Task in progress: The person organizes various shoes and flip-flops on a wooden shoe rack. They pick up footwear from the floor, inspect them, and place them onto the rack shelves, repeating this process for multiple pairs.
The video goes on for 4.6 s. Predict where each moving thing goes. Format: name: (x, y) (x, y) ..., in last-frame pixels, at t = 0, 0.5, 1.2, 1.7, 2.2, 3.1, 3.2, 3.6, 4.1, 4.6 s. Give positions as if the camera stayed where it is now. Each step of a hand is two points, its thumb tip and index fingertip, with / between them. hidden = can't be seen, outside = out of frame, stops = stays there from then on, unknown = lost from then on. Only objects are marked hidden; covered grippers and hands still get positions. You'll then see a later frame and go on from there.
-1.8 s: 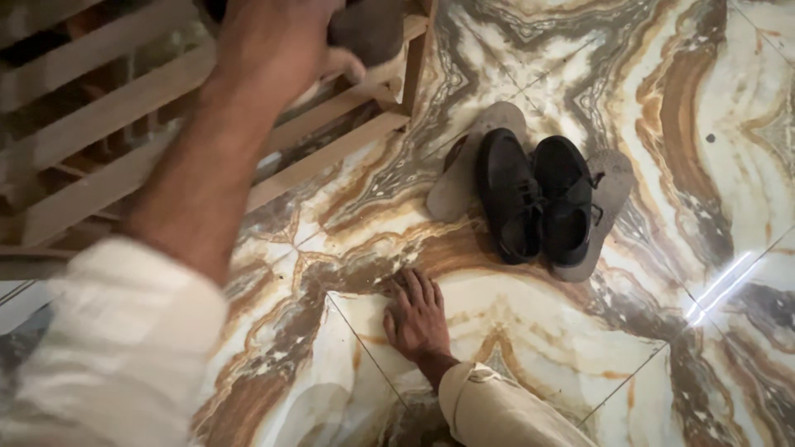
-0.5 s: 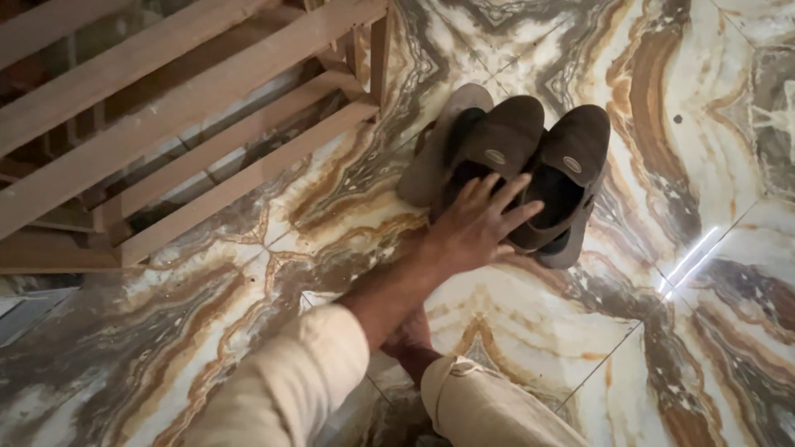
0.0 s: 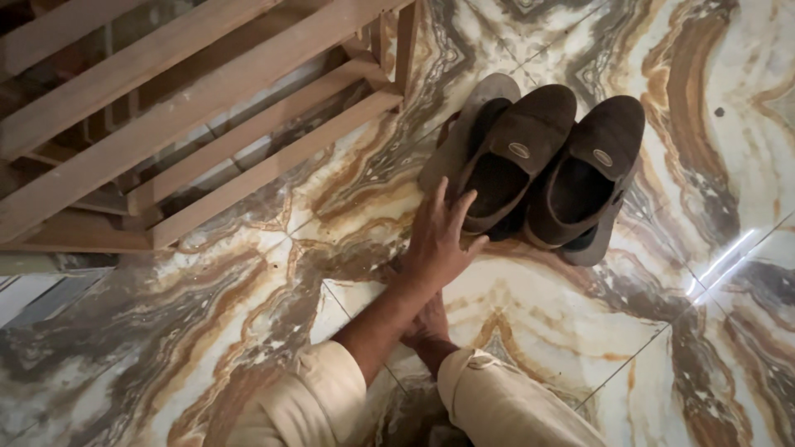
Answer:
brown loafer: (517, 155) (524, 157) (359, 188) (147, 194) (125, 190) (149, 196) stops
brown loafer: (589, 170) (589, 170) (589, 170) (589, 170) (589, 170) (589, 170) (589, 170) (589, 170) (582, 185) (320, 235)
left hand: (484, 239)/(471, 187) (489, 237)/(482, 213) (356, 282)/(340, 269) (191, 256)/(170, 250) (157, 229)/(139, 224) (281, 315)/(245, 314) (280, 317)/(244, 315) (278, 316)/(232, 318) (277, 317)/(234, 320) (278, 323)/(229, 328)
right hand: (382, 306)/(386, 265) (385, 306)/(390, 266) (384, 311)/(390, 277) (379, 313)/(381, 276) (379, 313)/(382, 277) (386, 308)/(390, 274) (385, 308)/(388, 274) (428, 281)/(437, 251) (530, 255)/(540, 247) (363, 326)/(353, 322)

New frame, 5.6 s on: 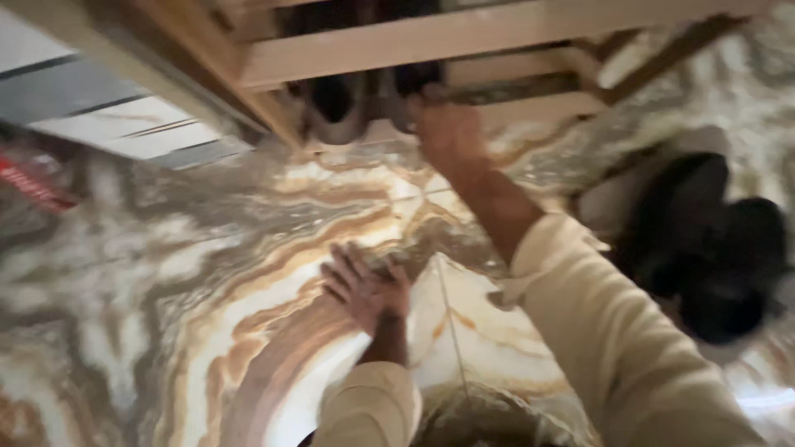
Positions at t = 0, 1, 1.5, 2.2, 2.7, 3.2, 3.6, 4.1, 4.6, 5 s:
black lace-up shoe: (671, 223) (678, 227) (563, 162) (523, 103) (500, 75) (493, 68) stops
black lace-up shoe: (738, 267) (738, 267) (738, 267) (738, 267) (738, 267) (759, 266) (743, 257) (574, 160) (588, 105) (571, 78)
right hand: (427, 122)/(416, 113) (622, 287)/(643, 290) (549, 257)/(567, 261) (506, 175)/(530, 167) (500, 130)/(529, 91) (676, 307)/(729, 301) (677, 306)/(690, 313) (549, 243)/(565, 240) (560, 177)/(579, 180) (569, 115)/(608, 88)

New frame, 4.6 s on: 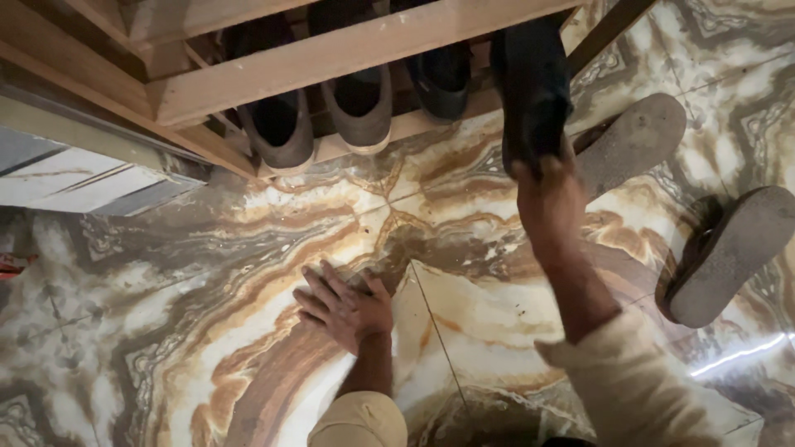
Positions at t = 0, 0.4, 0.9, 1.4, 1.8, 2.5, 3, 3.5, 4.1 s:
black lace-up shoe: (534, 89) (516, 65) (514, 52) stops
grey-brown flip-flop: (627, 145) (627, 145) (612, 152) (563, 153) (568, 139) (388, 125) outside outside (238, 14)
grey-brown flip-flop: (730, 256) (730, 256) (730, 256) (730, 256) (730, 256) hidden hidden hidden (758, 265)
right hand: (517, 165)/(536, 165) (517, 102)/(548, 72) (586, 173)/(593, 184) (543, 187)/(595, 164) (536, 161)/(590, 146) (398, 220)/(420, 184) (173, 4)/outside outside (685, 271)/(781, 270)

